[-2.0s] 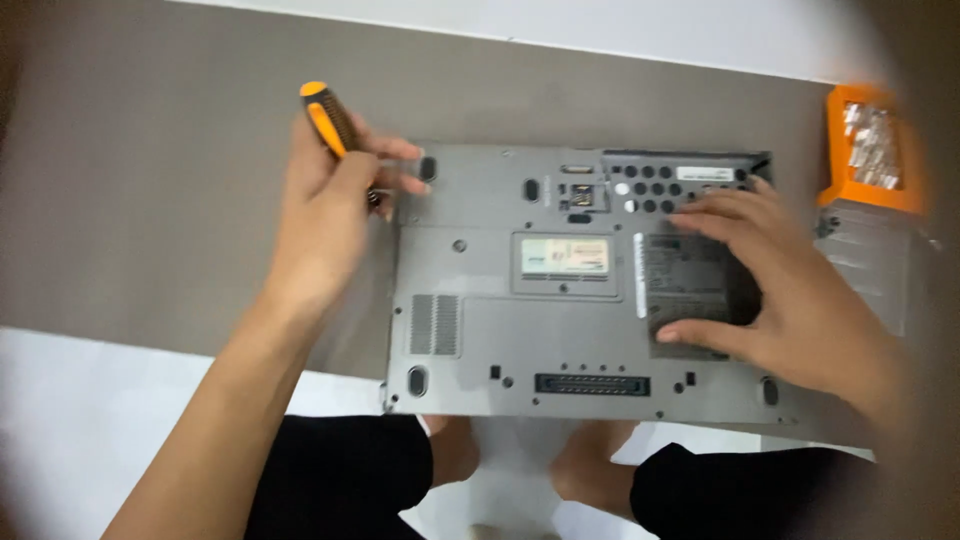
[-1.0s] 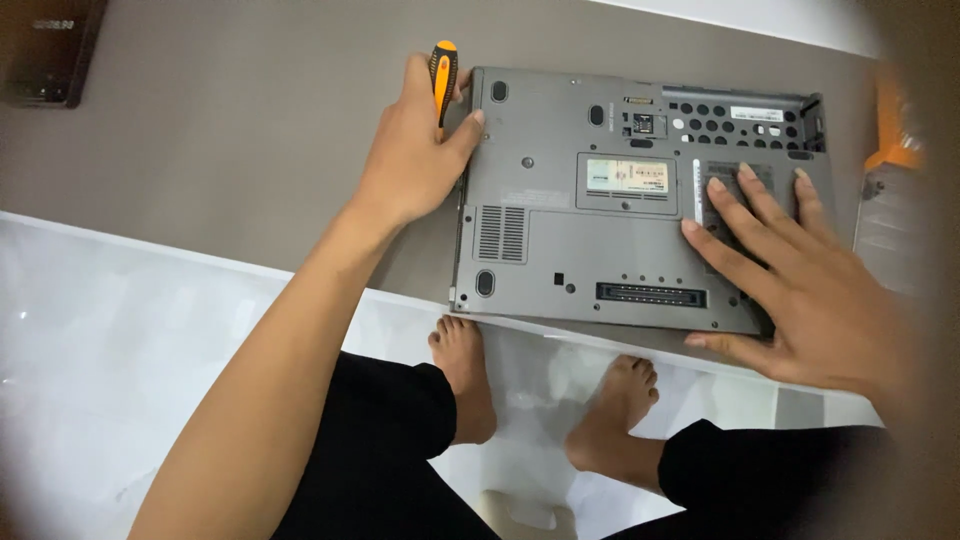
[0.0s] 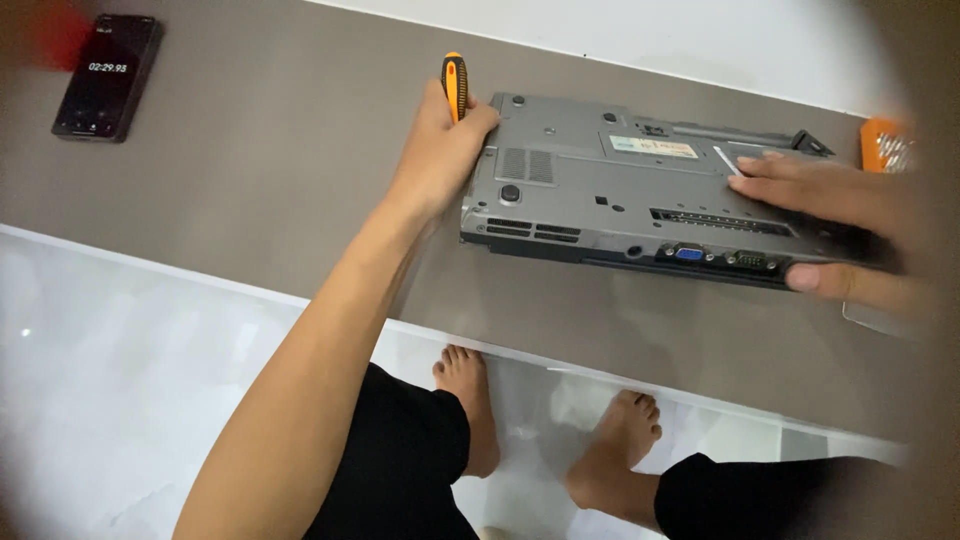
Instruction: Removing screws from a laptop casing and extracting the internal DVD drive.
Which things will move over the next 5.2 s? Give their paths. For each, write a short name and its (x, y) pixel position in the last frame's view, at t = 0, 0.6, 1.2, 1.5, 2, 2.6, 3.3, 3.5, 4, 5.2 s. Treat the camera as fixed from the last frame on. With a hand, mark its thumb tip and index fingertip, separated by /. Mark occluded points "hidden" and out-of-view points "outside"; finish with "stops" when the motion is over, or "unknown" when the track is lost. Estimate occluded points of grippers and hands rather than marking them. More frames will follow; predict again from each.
gray laptop: (667, 187) (692, 160) (713, 159) (681, 165) (677, 172) (766, 100) (893, 29) (897, 42) (889, 33) outside
orange and black screwdriver: (454, 93) (440, 109) (452, 131) (394, 131) (292, 7) outside (771, 105) (803, 290) (668, 245) hidden
left hand: (487, 116)/(473, 116) (496, 142)/(454, 127) (550, 197)/(461, 132) (504, 207)/(398, 130) outside outside outside/(779, 91) unknown
right hand: (770, 268)/(717, 173) (826, 216)/(741, 148) (851, 263)/(869, 132) (863, 234)/(876, 153) (834, 320)/(946, 240) (825, 332)/outside (777, 317)/(896, 229) (735, 319)/(849, 251) (881, 458)/(914, 162) unknown

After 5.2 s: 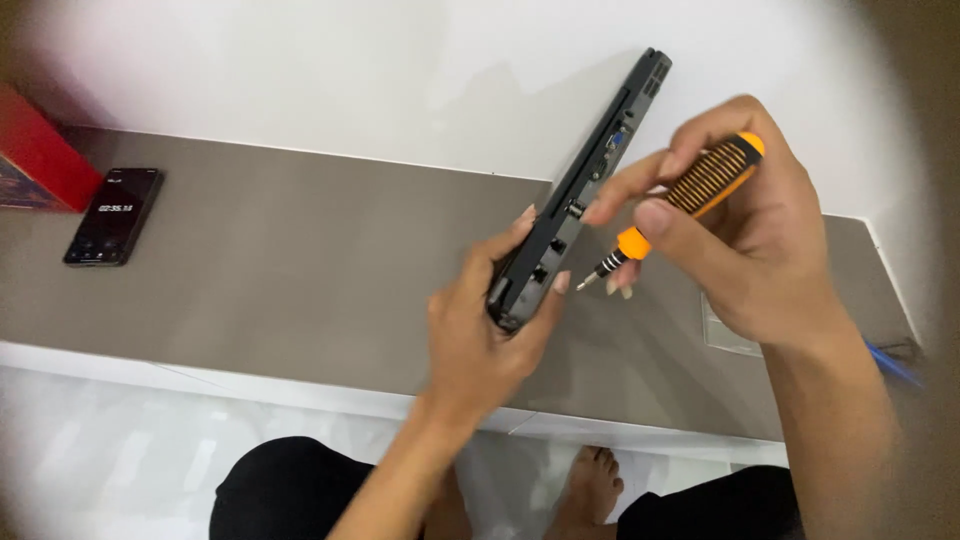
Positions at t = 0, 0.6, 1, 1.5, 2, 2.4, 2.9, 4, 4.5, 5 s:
gray laptop: (579, 192) (589, 244) (579, 258) (575, 281) (572, 280) (566, 280) (560, 278) stops
orange and black screwdriver: (678, 206) (652, 325) (639, 365) (638, 410) (637, 405) (626, 408) (607, 408) (599, 416) (612, 387) (576, 395)
left hand: (562, 283)/(526, 224) (561, 328)/(551, 277) (554, 335)/(559, 294) (571, 354)/(566, 317) (572, 356)/(566, 319) (567, 357)/(563, 320) (569, 358)/(561, 316) (557, 351)/(552, 316) (563, 360)/(559, 319) (564, 357)/(556, 318)
right hand: (640, 206)/(679, 176) (641, 332)/(668, 312) (609, 377)/(644, 352) (609, 410)/(653, 396) (610, 404)/(654, 395) (584, 405)/(640, 407) (581, 416)/(608, 414) (575, 434)/(609, 407) (601, 395)/(636, 360) (633, 398)/(603, 410)

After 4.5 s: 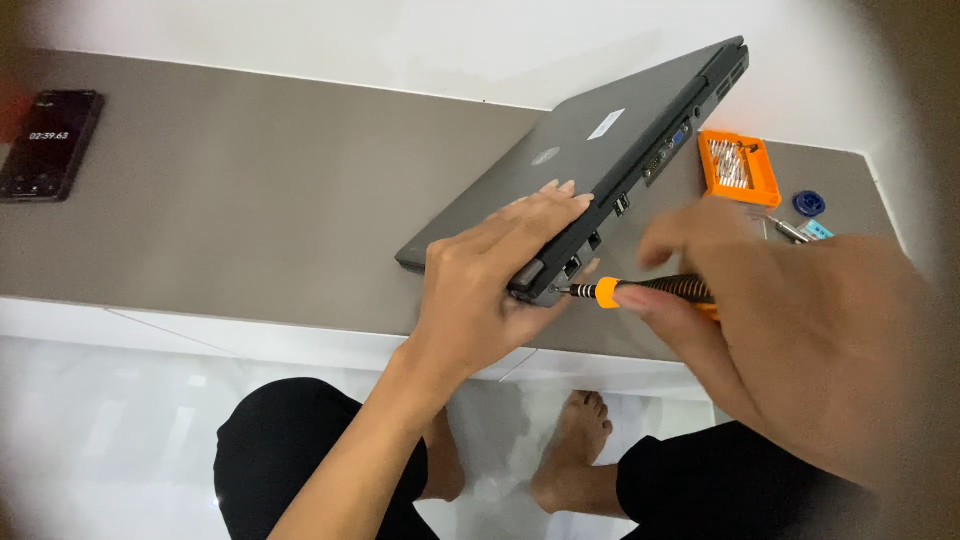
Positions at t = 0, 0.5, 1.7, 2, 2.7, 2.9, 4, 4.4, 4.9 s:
orange and black screwdriver: (645, 293) (609, 297) (639, 321) (640, 306) (615, 307) (639, 307) (641, 309) (647, 314) (615, 299)
right hand: (633, 301)/(672, 261) (679, 295)/(642, 311) (615, 359)/(654, 289) (654, 327)/(650, 290) (675, 312)/(643, 324) (644, 322)/(664, 305) (637, 324)/(664, 298) (629, 333)/(666, 289) (668, 288)/(634, 298)

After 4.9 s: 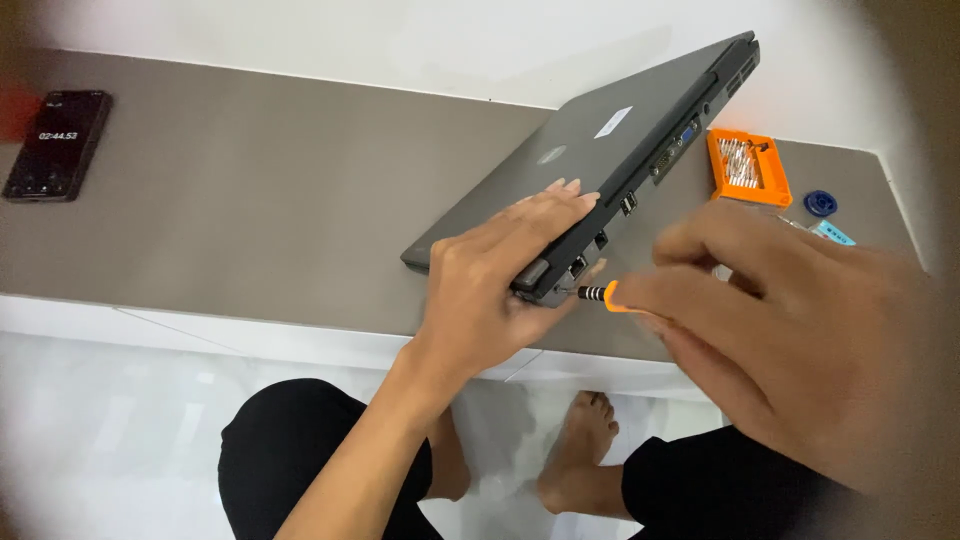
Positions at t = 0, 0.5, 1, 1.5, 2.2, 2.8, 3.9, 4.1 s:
gray laptop: (590, 162) (595, 161) (597, 159) (607, 155) (634, 147) (640, 148) (560, 223) (542, 227)
orange and black screwdriver: (619, 297) (652, 303) (634, 299) (738, 268) (806, 213) (803, 223) (777, 170) (759, 186)
small black screw: (558, 289) (561, 289) (561, 293) (636, 255) (740, 206) (739, 217) hidden hidden
left hand: (600, 260)/(591, 207) (601, 255)/(595, 202) (601, 253)/(594, 207) (607, 253)/(604, 206) (573, 236)/(569, 178) (584, 233)/(575, 179) (457, 321)/(465, 248) (429, 312)/(439, 237)
right hand: (674, 287)/(639, 296) (615, 354)/(667, 252) (693, 298)/(649, 303) (753, 287)/(731, 250) (801, 217)/(793, 206) (799, 225)/(796, 215) (708, 215)/(738, 129) (713, 224)/(709, 171)

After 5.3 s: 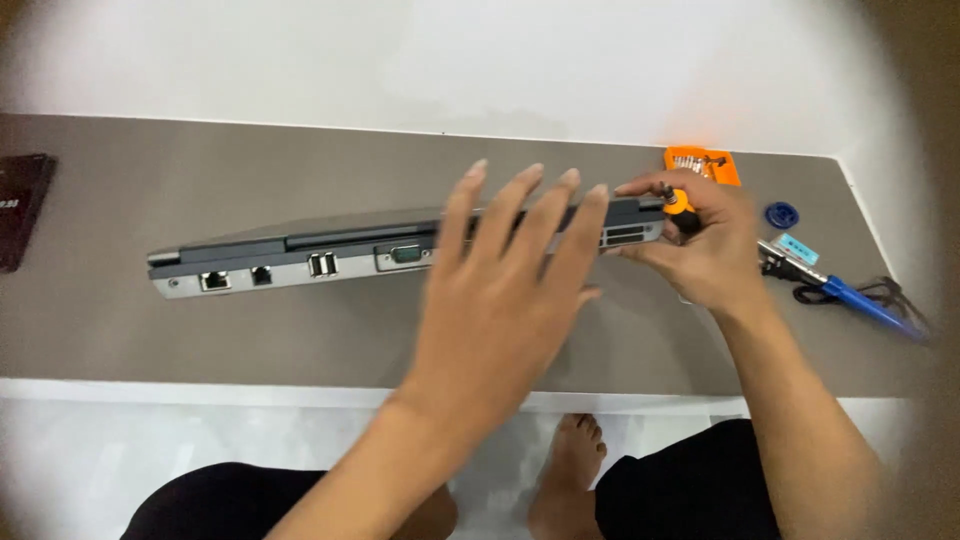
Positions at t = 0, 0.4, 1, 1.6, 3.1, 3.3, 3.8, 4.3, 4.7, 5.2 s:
orange and black screwdriver: (681, 210) (728, 229) (736, 267) (709, 254) (707, 231) (708, 235) (709, 213) (712, 222) (728, 215) (724, 207)
left hand: (594, 286)/(595, 195) (584, 189)/(613, 193) (579, 191)/(611, 189) (572, 196)/(608, 191) (564, 197)/(606, 183) (567, 192)/(608, 182) (575, 190)/(613, 183) (593, 198)/(614, 186) (602, 216)/(614, 189) (599, 216)/(616, 187)
right hand: (608, 248)/(630, 198) (714, 233)/(712, 204) (706, 256)/(705, 242) (680, 237)/(701, 268) (697, 229)/(744, 202) (696, 259)/(733, 204) (708, 215)/(773, 215) (717, 241)/(731, 212) (732, 233)/(718, 212) (691, 229)/(755, 180)

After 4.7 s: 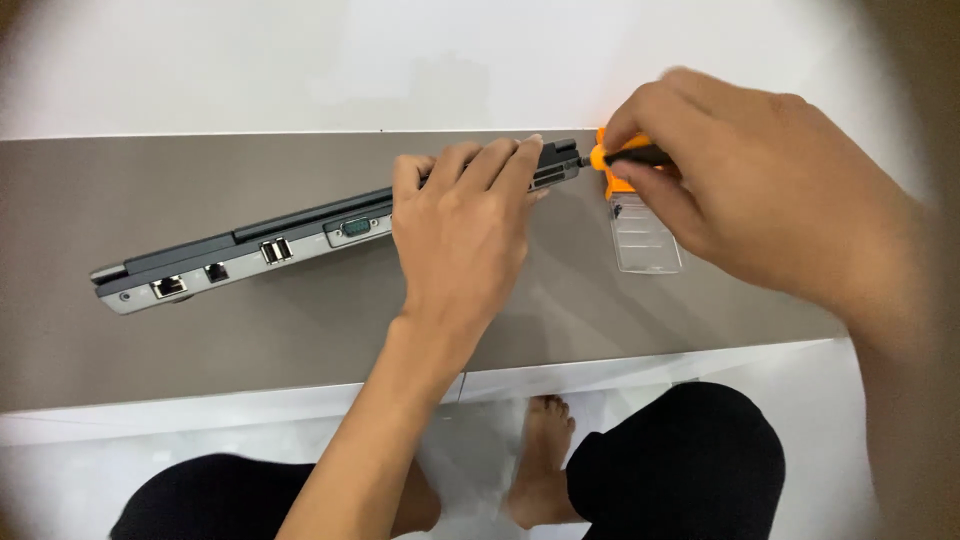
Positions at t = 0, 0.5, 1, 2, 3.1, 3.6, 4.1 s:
orange and black screwdriver: (630, 154) (627, 149) (612, 166) (609, 165) (621, 169) (626, 172) (617, 176)
left hand: (525, 173)/(530, 143) (522, 172)/(531, 140) (506, 157)/(530, 137) (508, 152)/(526, 139) (510, 149)/(528, 143) (504, 153)/(527, 141) (494, 156)/(528, 140)
right hand: (634, 170)/(622, 153) (599, 170)/(651, 123) (623, 180)/(625, 165) (617, 168)/(659, 167) (627, 166)/(669, 154) (611, 173)/(655, 147) (636, 191)/(623, 177)

